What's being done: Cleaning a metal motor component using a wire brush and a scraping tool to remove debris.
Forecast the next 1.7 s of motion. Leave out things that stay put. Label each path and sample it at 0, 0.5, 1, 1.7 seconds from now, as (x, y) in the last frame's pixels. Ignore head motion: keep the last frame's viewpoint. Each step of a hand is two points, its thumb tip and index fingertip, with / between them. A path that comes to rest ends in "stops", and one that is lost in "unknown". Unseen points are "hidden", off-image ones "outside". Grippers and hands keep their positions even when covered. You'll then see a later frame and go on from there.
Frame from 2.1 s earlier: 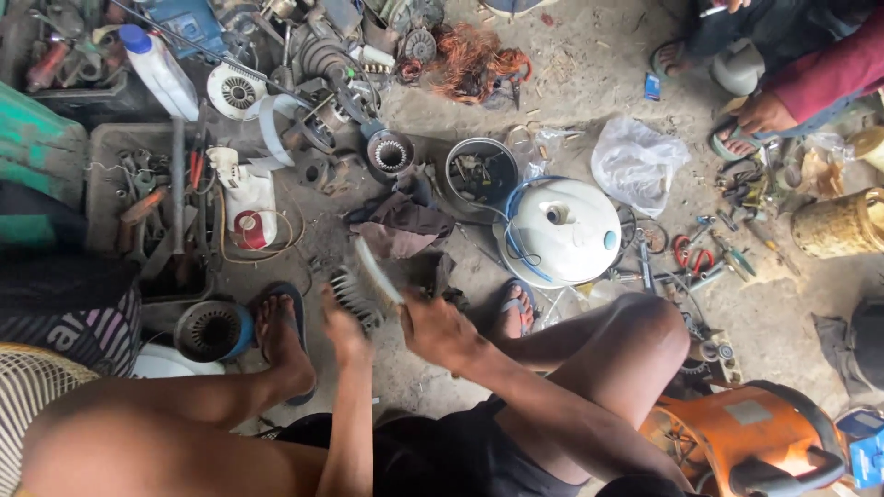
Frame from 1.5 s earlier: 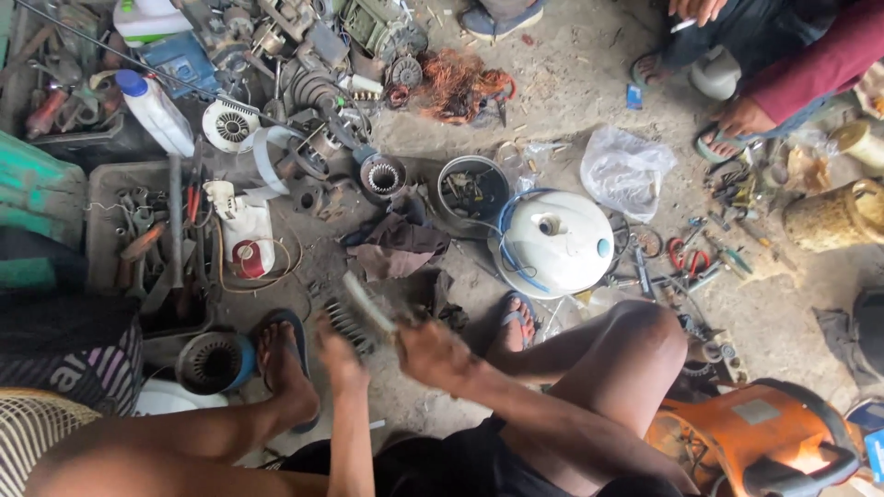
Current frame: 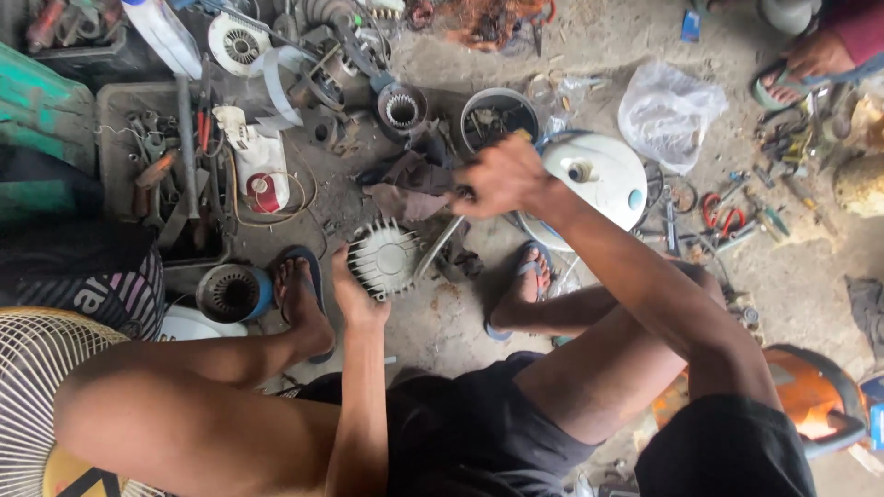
wire brush with yellow handle: (452, 228) (450, 219) (440, 223) (423, 258)
left hand: (345, 242)/(360, 235) (340, 250)/(356, 236) (344, 256)/(360, 243) (365, 260)/(380, 247)
right hand: (453, 209)/(474, 194) (466, 194)/(485, 197) (460, 193)/(477, 199) (435, 224)/(451, 230)

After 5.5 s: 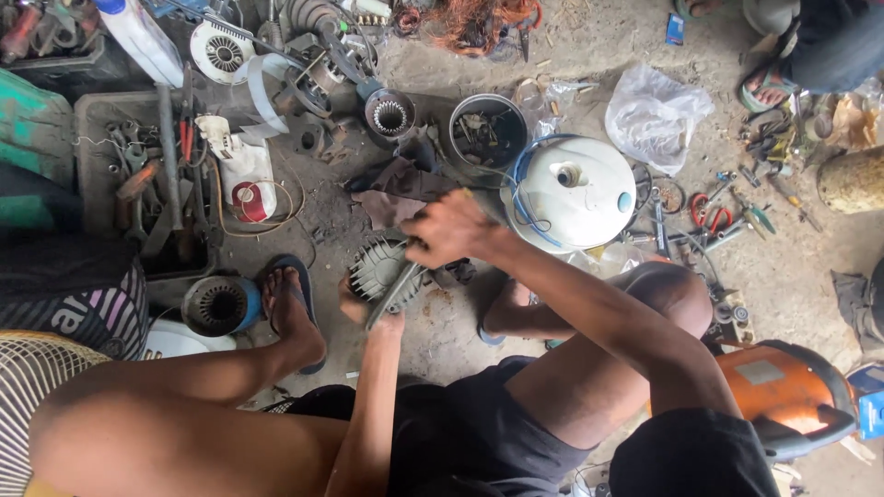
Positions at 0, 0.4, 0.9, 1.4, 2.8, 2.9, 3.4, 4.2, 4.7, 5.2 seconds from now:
wire brush with yellow handle: (409, 271) (417, 252) (414, 260) (397, 279) (397, 267) (413, 236) (421, 230) (396, 272) (398, 264) (400, 258)
left hand: (350, 271)/(365, 254) (345, 271)/(360, 255) (347, 276)/(363, 255) (341, 280)/(356, 261) (336, 268)/(352, 263) (336, 268)/(352, 256) (333, 268)/(350, 257) (336, 271)/(347, 261) (335, 263)/(350, 255) (344, 261)/(357, 257)
right hand: (418, 242)/(432, 236) (431, 225)/(448, 222) (428, 232)/(435, 228) (403, 242)/(424, 238) (410, 237)/(422, 232) (422, 212)/(435, 207) (429, 203)/(445, 198) (401, 237)/(410, 231) (406, 226)/(422, 226) (409, 222)/(428, 221)

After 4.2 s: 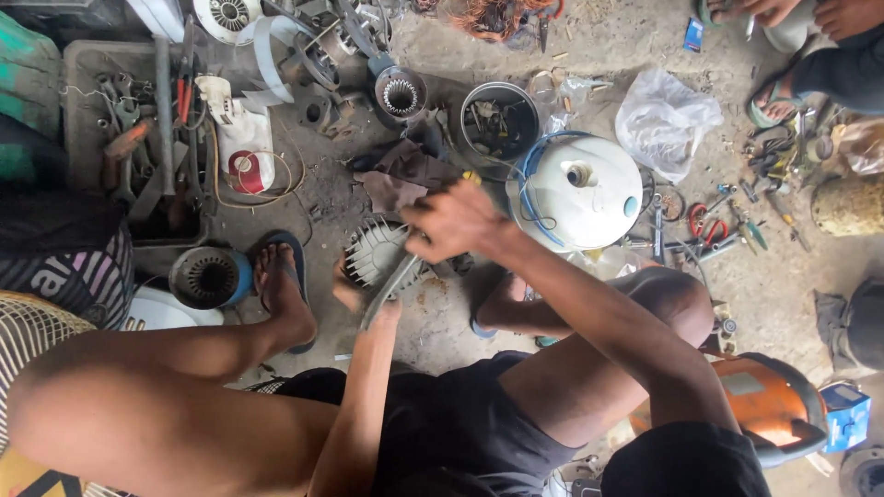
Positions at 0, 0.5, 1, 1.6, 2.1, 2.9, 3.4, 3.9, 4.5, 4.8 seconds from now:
finned grey metal motor cover: (383, 258) (381, 256) (388, 258) (377, 260) (383, 262) (389, 260) (387, 257) (400, 262) (382, 265) (391, 264)
wire brush with yellow handle: (407, 264) (410, 256) (414, 250) (442, 209) (428, 229) (404, 249) (413, 237) (433, 239) (439, 222) (445, 176)
left hand: (340, 257)/(353, 247) (343, 249)/(359, 242) (355, 249)/(369, 245) (336, 256)/(352, 241) (342, 260)/(357, 249) (342, 259)/(362, 240) (338, 255)/(355, 239) (359, 247)/(375, 241) (345, 248)/(361, 237) (350, 244)/(367, 236)
right hand: (416, 228)/(424, 223) (423, 218)/(438, 218) (427, 213)/(446, 214) (461, 178)/(473, 177) (451, 191)/(462, 192) (421, 214)/(431, 213) (428, 205)/(442, 200) (445, 204)/(459, 200) (457, 185)/(480, 189) (474, 151)/(488, 188)

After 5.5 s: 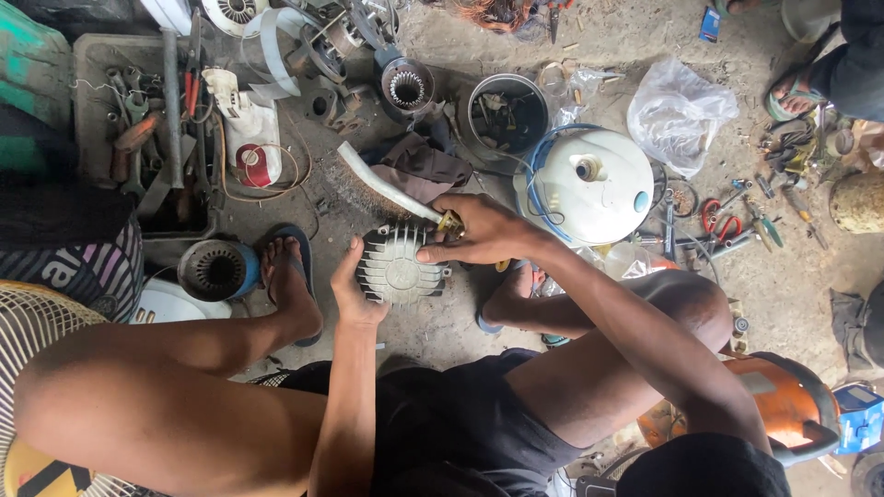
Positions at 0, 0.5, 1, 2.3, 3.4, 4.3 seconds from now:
finned grey metal motor cover: (399, 264) (404, 236) (400, 243) (390, 251) stops
wire brush with yellow handle: (407, 203) (419, 177) (409, 180) (427, 233) (432, 212) (427, 227)
left hand: (356, 241)/(374, 231) (413, 241)/(389, 224) (397, 250)/(372, 211) (342, 213)/(366, 227) (352, 225)/(370, 228) (345, 226)/(373, 236)
right hand: (416, 256)/(432, 229) (422, 224)/(439, 212) (426, 241)/(431, 217) (436, 227)/(472, 203) stops

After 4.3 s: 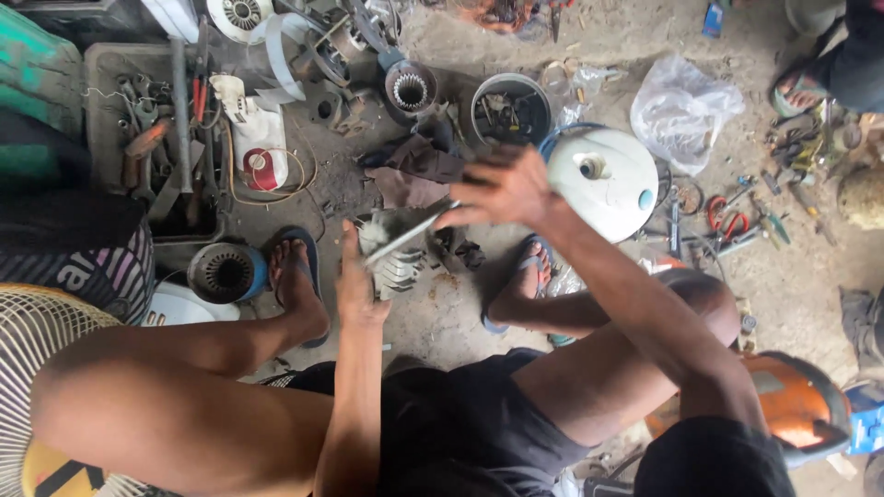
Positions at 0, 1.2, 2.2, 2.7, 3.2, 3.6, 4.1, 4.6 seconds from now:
wire brush with yellow handle: (424, 226) (424, 230) (406, 244) (418, 225) (424, 217) (430, 217) (425, 230) (407, 257)
left hand: (344, 227)/(371, 236) (355, 228)/(380, 223) (353, 230)/(380, 217) (353, 229)/(383, 221) (340, 224)/(379, 228) (343, 229)/(374, 231) (354, 238)/(387, 223) (358, 235)/(387, 224)
right hand: (431, 221)/(466, 196) (434, 225)/(467, 202) (417, 243)/(449, 214) (428, 227)/(463, 198) (430, 217)/(465, 187) (439, 221)/(472, 190) (437, 231)/(465, 203) (414, 256)/(449, 220)

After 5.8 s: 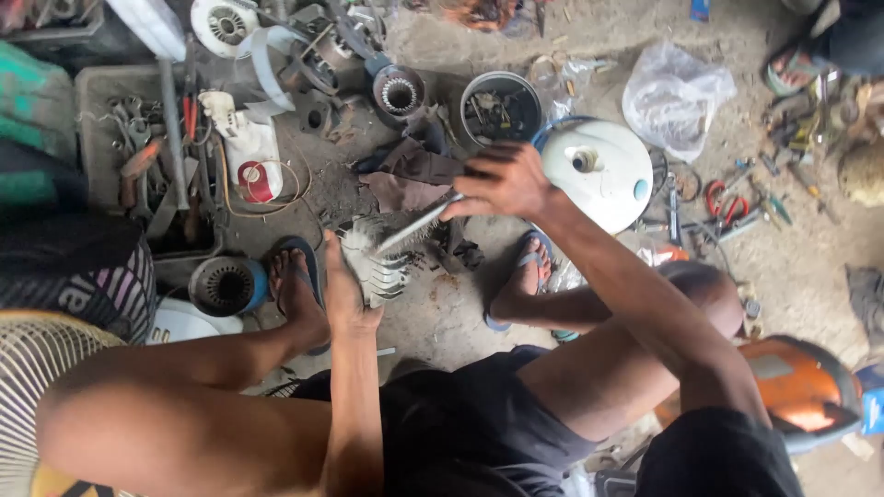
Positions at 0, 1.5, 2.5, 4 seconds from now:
finned grey metal motor cover: (374, 260) (392, 255) (389, 257) (381, 260)
wire brush with yellow handle: (432, 214) (395, 243) (395, 245) (448, 186)
right hand: (440, 213)/(471, 190) (408, 239)/(438, 208) (404, 241)/(433, 209) (465, 177)/(512, 161)

